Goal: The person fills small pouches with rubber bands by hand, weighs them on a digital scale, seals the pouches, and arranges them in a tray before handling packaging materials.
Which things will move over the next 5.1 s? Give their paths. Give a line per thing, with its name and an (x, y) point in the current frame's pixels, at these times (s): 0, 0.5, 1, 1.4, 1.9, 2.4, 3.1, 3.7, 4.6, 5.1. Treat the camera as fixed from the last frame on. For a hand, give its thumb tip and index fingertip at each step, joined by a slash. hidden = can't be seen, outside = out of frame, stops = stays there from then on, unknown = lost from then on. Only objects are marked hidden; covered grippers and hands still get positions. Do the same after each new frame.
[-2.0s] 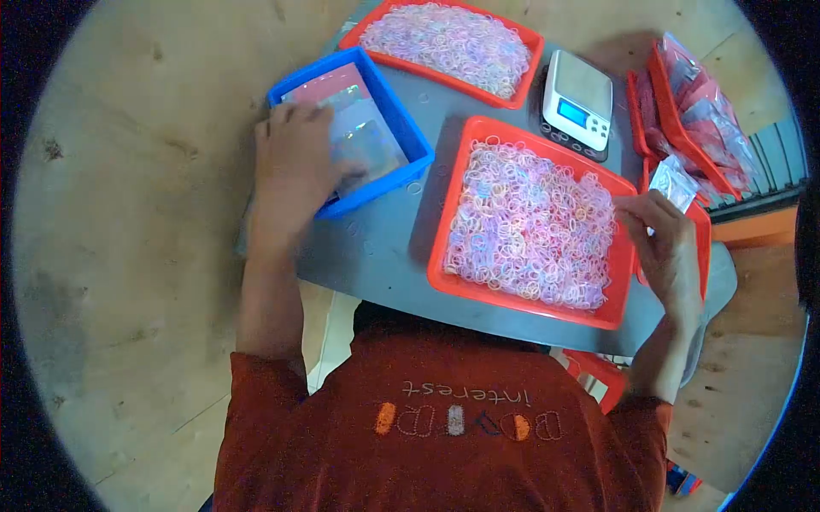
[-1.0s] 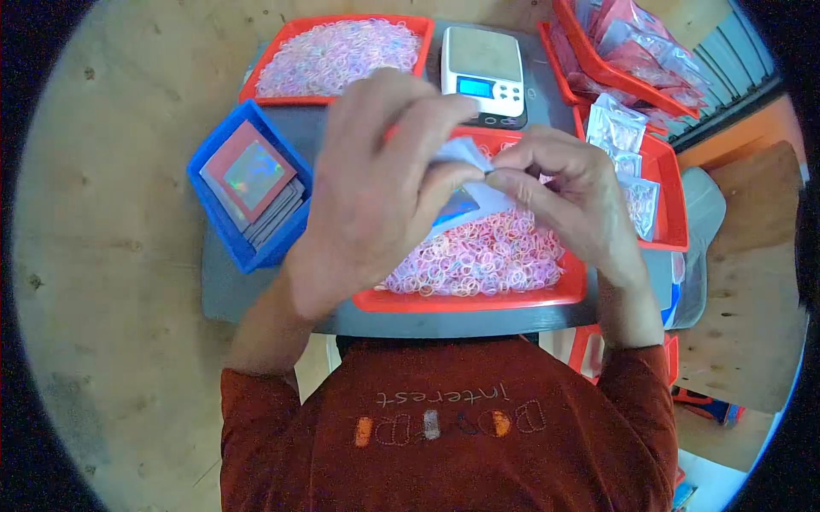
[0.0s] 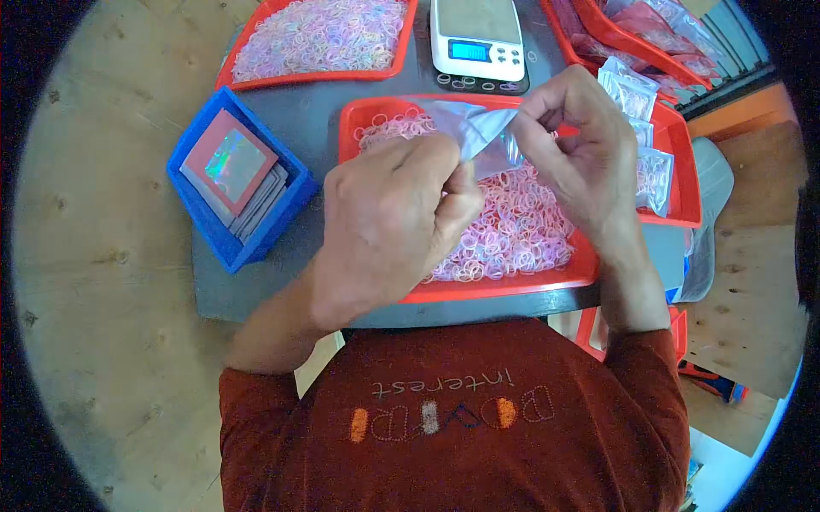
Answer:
white holographic zip pouch: (469, 133) (480, 132) (450, 131) (457, 144) (466, 156) (461, 137) (469, 147) (471, 148) (458, 122) (457, 123)
left hand: (456, 170)/(438, 182) (496, 202)/(492, 98) (455, 164)/(443, 81) (459, 182)/(446, 99) (468, 193)/(460, 114) (472, 179)/(450, 86) (473, 186)/(466, 98) (484, 191)/(459, 93) (478, 169)/(431, 49) (483, 165)/(424, 48)
right hand: (515, 126)/(530, 117) (513, 151)/(502, 138) (541, 108)/(536, 101) (507, 160)/(517, 138) (513, 152)/(506, 120) (525, 134)/(526, 112) (520, 138)/(517, 110) (517, 136)/(525, 118) (532, 144)/(525, 124) (538, 137)/(528, 123)

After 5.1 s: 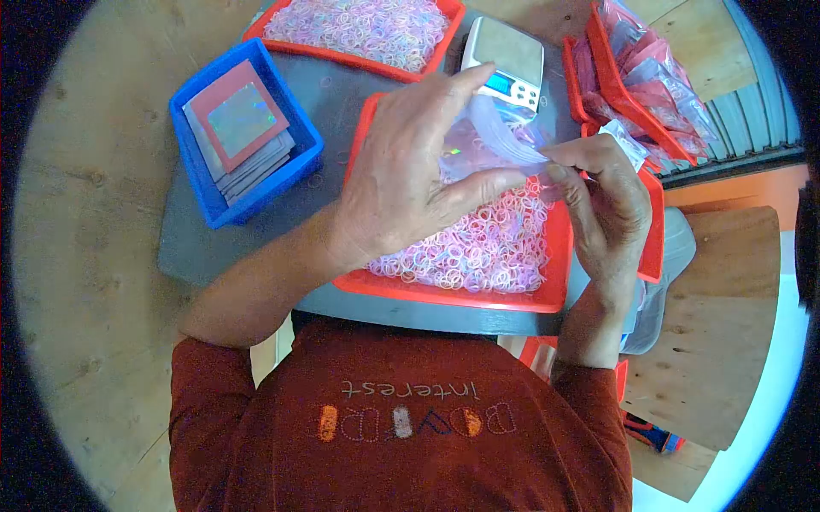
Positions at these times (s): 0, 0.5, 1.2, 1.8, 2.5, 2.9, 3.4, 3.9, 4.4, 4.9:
white holographic zip pouch: (491, 141) (487, 151) (509, 157) (523, 33) (514, 41) (513, 93) (502, 177) (502, 176) (537, 198) (671, 228)
left hand: (501, 183)/(491, 70) (508, 166)/(509, 94) (482, 135)/(495, 100) (464, 104)/(462, 47) (456, 95)/(453, 50) (480, 123)/(476, 66) (497, 157)/(504, 126) (486, 159)/(490, 137) (485, 171)/(488, 159) (494, 165)/(494, 158)
right hand: (551, 171)/(550, 157) (544, 182)/(536, 163) (557, 166)/(565, 135) (576, 55)/(569, 51) (541, 63)/(541, 67) (565, 136)/(576, 103) (550, 177)/(552, 147) (528, 172)/(534, 163) (522, 189)/(524, 176) (692, 213)/(690, 199)

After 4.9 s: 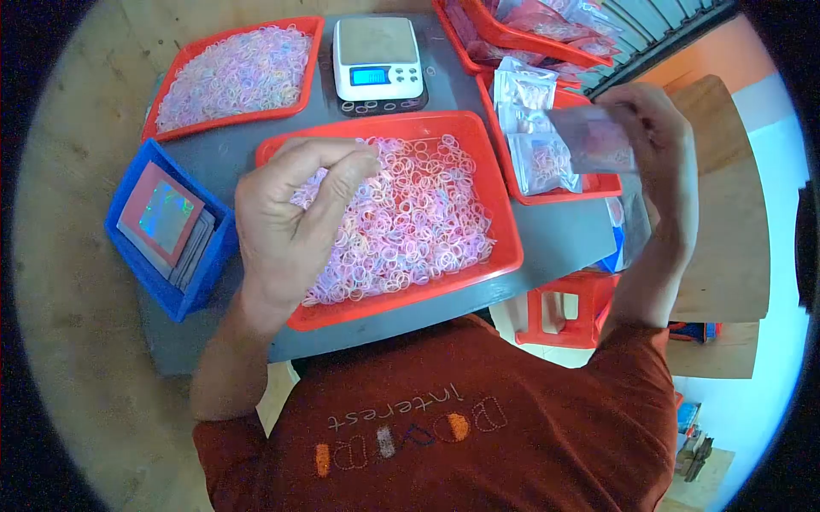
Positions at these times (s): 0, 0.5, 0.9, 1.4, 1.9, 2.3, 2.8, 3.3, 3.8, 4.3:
white holographic zip pouch: (594, 138) (543, 160) (559, 162) stops
pink holographic zip pouch: (161, 214) (161, 214) (161, 214) (156, 219) (163, 114) (314, 135) (359, 164) (332, 144) (330, 150) (379, 172)
left hand: (366, 165)/(364, 159) (364, 168)/(369, 163) (379, 191)/(362, 184) (370, 240)/(318, 240) (278, 202)/(238, 200) (287, 116)/(312, 112) (306, 124)/(278, 121) (372, 168)/(344, 180) (362, 179)/(349, 193) (397, 227)/(381, 226)
right hand: (614, 112)/(606, 99) (549, 144)/(539, 119) (355, 101)/(357, 90) (188, 222)/(170, 208) (199, 84)/(200, 73) (377, 176)/(357, 139) (419, 134)/(417, 141) (386, 184)/(392, 184) (387, 180)/(394, 169) (404, 171)/(390, 148)

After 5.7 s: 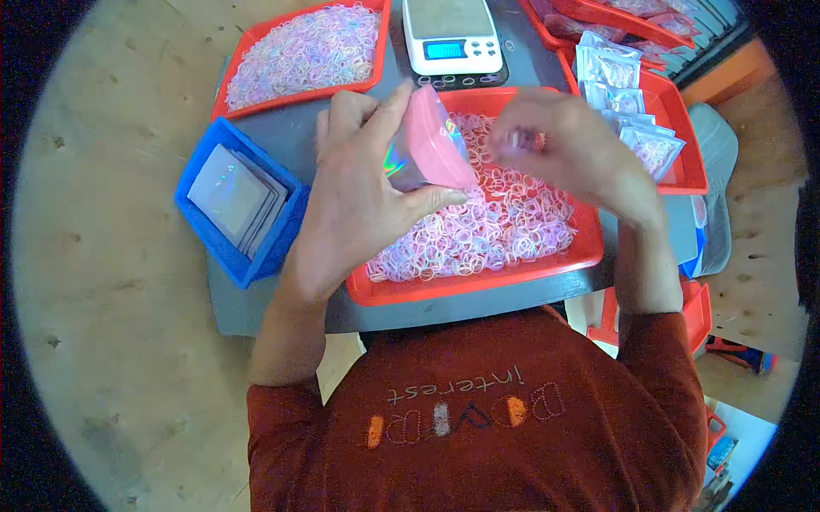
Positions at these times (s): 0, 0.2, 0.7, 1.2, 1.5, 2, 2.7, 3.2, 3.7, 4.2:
pink holographic zip pouch: (429, 143) (438, 150) (455, 162) (441, 172) (436, 170) (378, 132) (412, 166) (404, 171) (353, 171) (372, 183)
left hand: (441, 200)/(408, 84) (449, 205)/(420, 95) (462, 203)/(446, 110) (461, 204)/(442, 112) (468, 198)/(444, 109) (435, 153)/(392, 60) (469, 179)/(432, 69) (470, 178)/(428, 66) (433, 127)/(385, 60) (422, 133)/(434, 82)
right hand: (508, 161)/(502, 141) (498, 137)/(492, 117) (485, 167)/(476, 141) (476, 170)/(461, 143) (478, 148)/(460, 120) (466, 179)/(456, 139) (501, 136)/(484, 103) (479, 140)/(470, 100) (484, 139)/(473, 74) (486, 134)/(465, 98)

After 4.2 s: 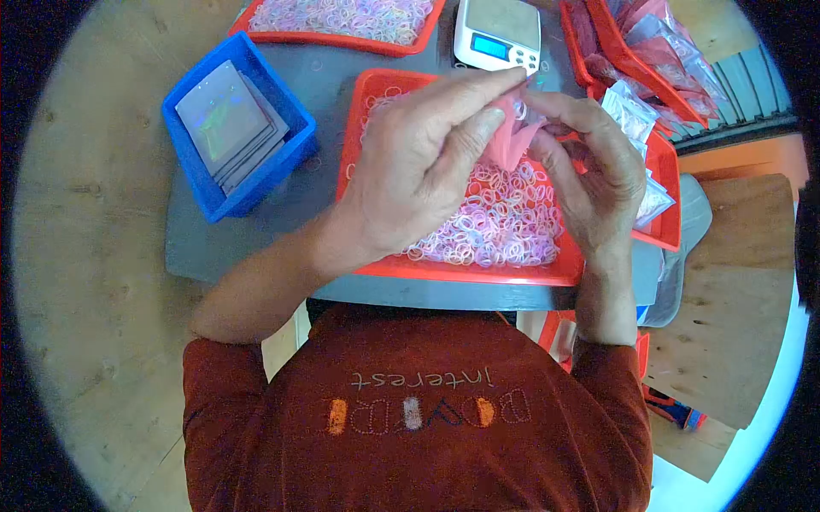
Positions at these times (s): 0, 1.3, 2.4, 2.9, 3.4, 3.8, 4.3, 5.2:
pink holographic zip pouch: (507, 131) (492, 143) (498, 118) (487, 122) outside outside outside (492, 109)
left hand: (491, 111)/(511, 71) (484, 93)/(494, 89) (469, 89)/(482, 84) (469, 82)/(484, 77) (423, 47)/outside (424, 48)/outside (421, 45)/outside (471, 83)/(475, 65)
right hand: (531, 135)/(533, 96) (528, 122)/(528, 88) (553, 109)/(536, 82) (532, 140)/(537, 122) (553, 17)/(545, 17) (551, 22)/(552, 21) (561, 3)/(555, 2) (535, 115)/(538, 103)

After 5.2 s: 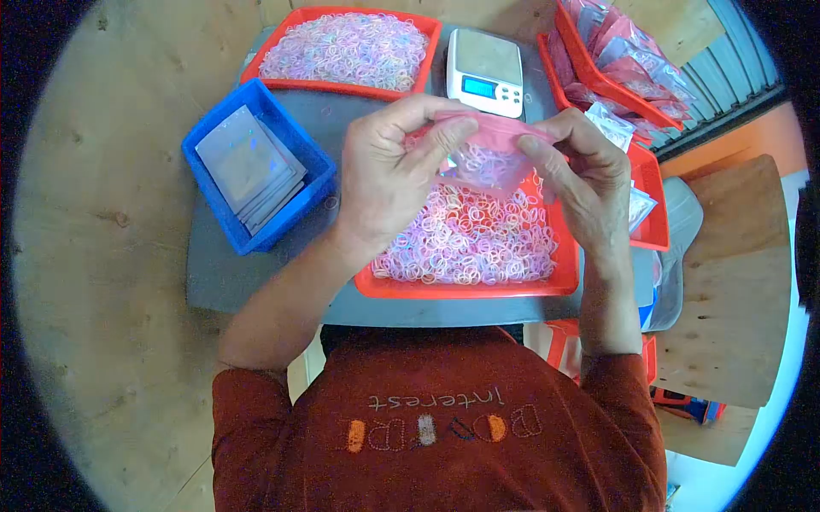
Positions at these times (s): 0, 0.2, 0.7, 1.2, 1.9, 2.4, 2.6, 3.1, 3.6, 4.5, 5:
white holographic zip pouch: (639, 207) (639, 207) (639, 207) (639, 207) (632, 200) (632, 169) (628, 173) (635, 164) (628, 163) stops
pink holographic zip pouch: (489, 154) (491, 161) (585, 203) (640, 223) (649, 216) (639, 190) (635, 198) stops
bunch of filled white pouches: (610, 127) (610, 127) (610, 127) (610, 127) (620, 144) (618, 137) stops
left hand: (468, 128)/(470, 112) (469, 132)/(467, 123) (505, 185)/(510, 142) (545, 227)/(551, 193) (619, 226)/(636, 170) (609, 194)/(619, 161) (605, 201)/(618, 170) (601, 180)/(637, 127) (598, 184)/(628, 134) (593, 186)/(629, 142) (593, 187)/(631, 155)
right hand: (521, 149)/(523, 139) (517, 149)/(521, 141) (580, 196)/(580, 180) (636, 223)/(638, 203) (640, 194)/(630, 180) (632, 177)/(631, 161) (626, 181)/(627, 161) (633, 166)/(633, 150) (643, 160)/(637, 136) (656, 155)/(645, 148) (635, 182)/(632, 154)

